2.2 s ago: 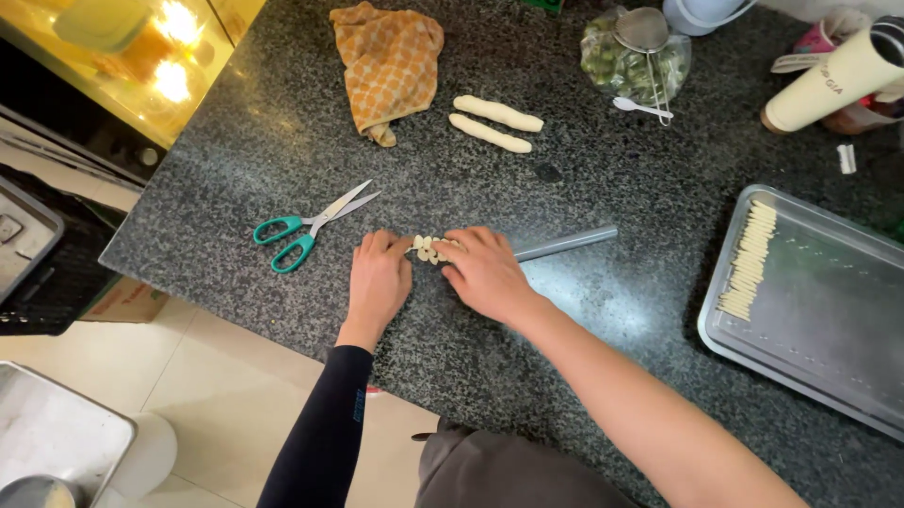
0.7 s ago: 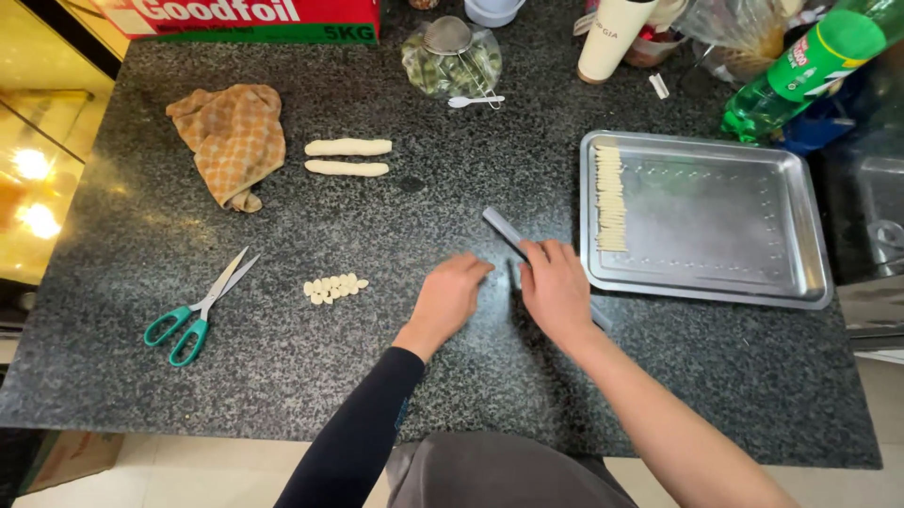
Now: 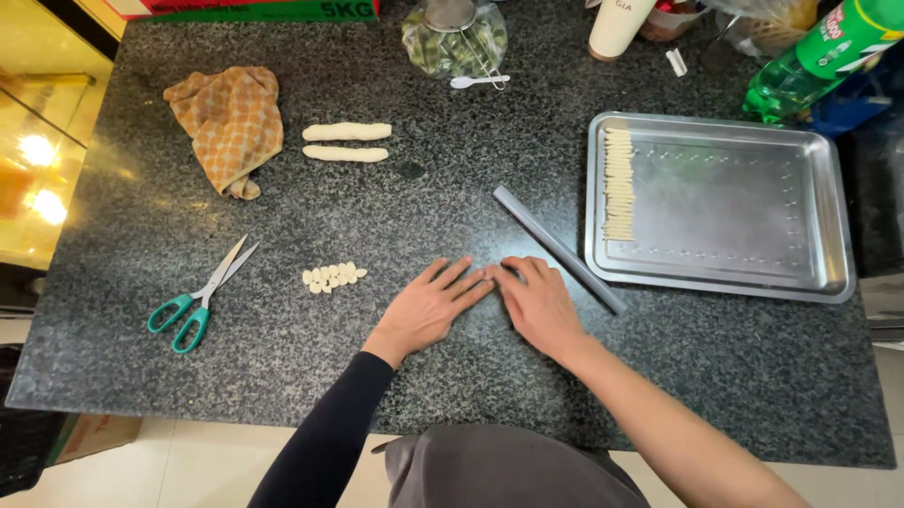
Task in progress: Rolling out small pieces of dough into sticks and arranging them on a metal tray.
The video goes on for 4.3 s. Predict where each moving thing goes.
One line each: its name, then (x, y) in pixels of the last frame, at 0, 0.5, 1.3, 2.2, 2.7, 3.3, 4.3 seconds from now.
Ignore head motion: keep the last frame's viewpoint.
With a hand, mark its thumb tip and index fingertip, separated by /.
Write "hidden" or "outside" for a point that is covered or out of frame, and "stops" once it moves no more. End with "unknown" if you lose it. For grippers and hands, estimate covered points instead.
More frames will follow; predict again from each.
gray rolling pin: (559, 250) (559, 250) (559, 250) (504, 245) (497, 263) (480, 232) (481, 244)
left hand: (453, 305)/(490, 277) (485, 304)/(484, 269) (480, 301)/(482, 269) (478, 293)/(473, 260) (479, 279)/(467, 243) (471, 234)/(467, 198) (466, 263)/(459, 241)
right hand: (506, 292)/(493, 269) (497, 300)/(489, 273) (500, 305)/(496, 277) (513, 262)/(523, 243) (507, 269)/(511, 239) (497, 228)/(498, 192) (508, 250)/(513, 237)

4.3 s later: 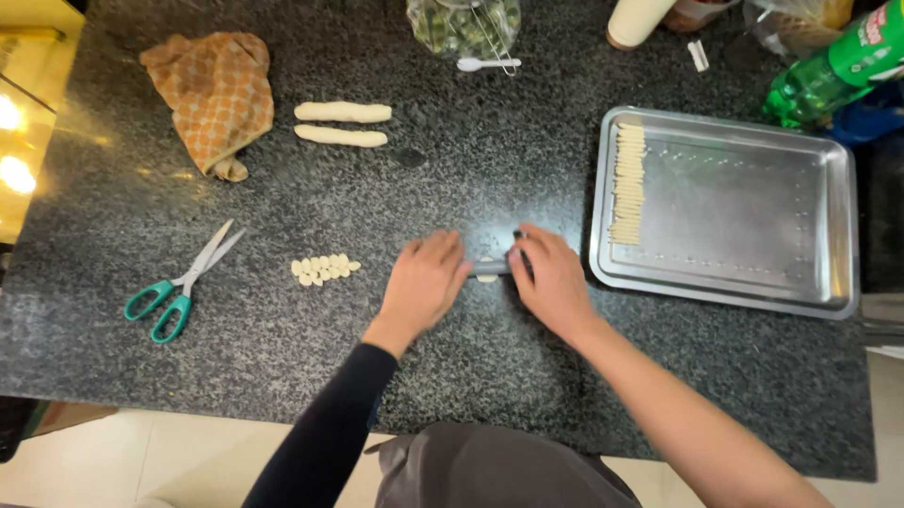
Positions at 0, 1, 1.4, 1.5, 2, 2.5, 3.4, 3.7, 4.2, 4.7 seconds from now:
gray rolling pin: (493, 268) (472, 279) (386, 208) stops
left hand: (468, 269)/(461, 245) (437, 288)/(445, 255) (472, 319)/(486, 283) (479, 322)/(487, 287) (491, 303)/(489, 270) (490, 304)/(485, 271) (487, 304)/(484, 275) (487, 316)/(481, 281) stops
right hand: (513, 259)/(518, 244) (521, 293)/(525, 270) (503, 328)/(495, 295) (504, 329)/(496, 295) (507, 298)/(506, 274) (503, 310)/(495, 278) (495, 310)/(494, 280) (495, 320)/(492, 287) stops

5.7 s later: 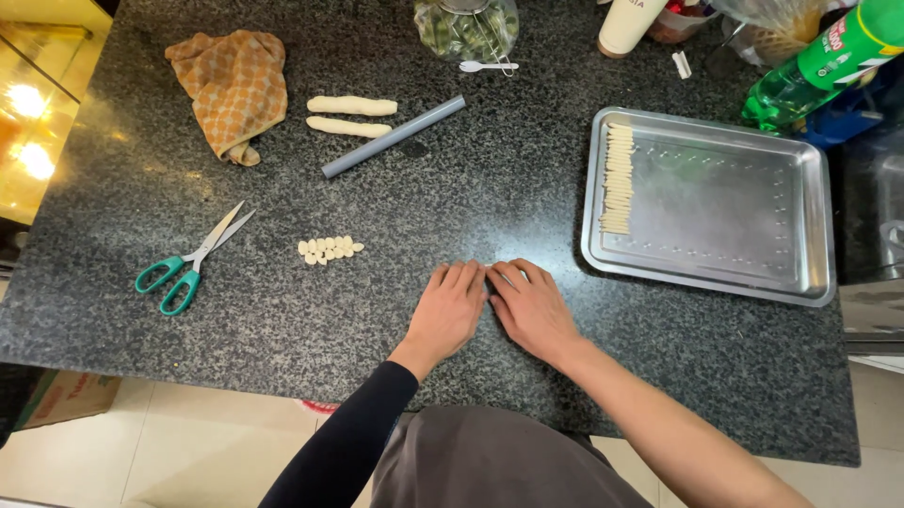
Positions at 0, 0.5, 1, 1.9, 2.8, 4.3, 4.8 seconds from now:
left hand: (484, 299)/(478, 265) (478, 278)/(479, 266) (478, 297)/(481, 270) (486, 303)/(482, 266) (486, 295)/(485, 257) (485, 280)/(483, 243) (493, 283)/(487, 246)
right hand: (495, 301)/(490, 271) (494, 283)/(491, 267) (498, 297)/(497, 275) (496, 301)/(497, 266) (497, 293)/(500, 256) (503, 281)/(507, 244) (497, 285)/(503, 249)

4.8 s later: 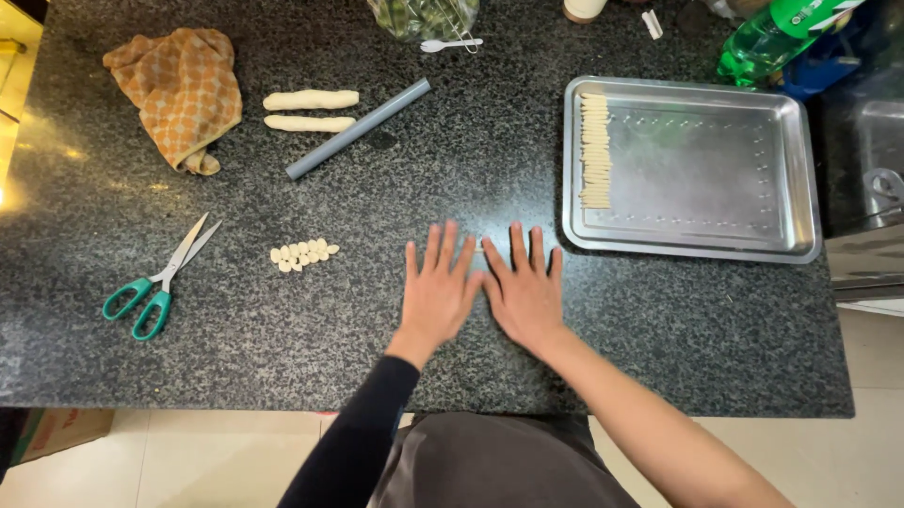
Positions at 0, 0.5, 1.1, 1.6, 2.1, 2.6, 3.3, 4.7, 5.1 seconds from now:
small piece of dough: (479, 250) (479, 251) (480, 250) (483, 262) (505, 262) (614, 230) (606, 207) stops
left hand: (480, 275)/(471, 237) (474, 278)/(464, 241) (473, 274)/(465, 237) (468, 275)/(467, 253) (491, 268)/(490, 260) (606, 234)/(606, 226) (600, 201)/(597, 196) (592, 221)/(593, 193) (481, 236)/(479, 208)
right hand: (484, 276)/(488, 239) (492, 277)/(493, 239) (490, 276)/(494, 236) (501, 269)/(499, 256) (523, 267)/(527, 264) (641, 241)/(645, 234) (633, 207)/(636, 202) (643, 226)/(643, 207) (561, 200)/(557, 182)

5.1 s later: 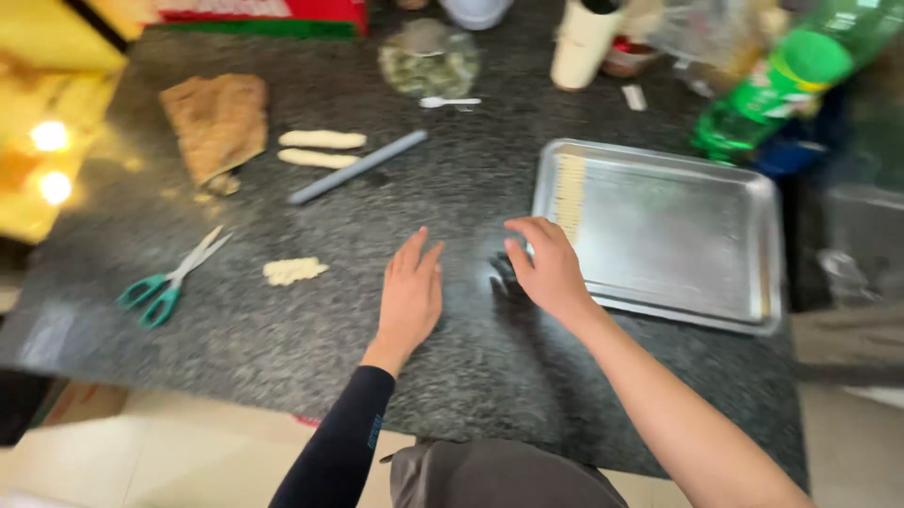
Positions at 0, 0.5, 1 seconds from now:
left hand: (437, 269)/(438, 244) (246, 283)/(245, 257) (249, 286)/(261, 261)
right hand: (509, 244)/(509, 228) (351, 263)/(348, 248) (336, 282)/(338, 272)

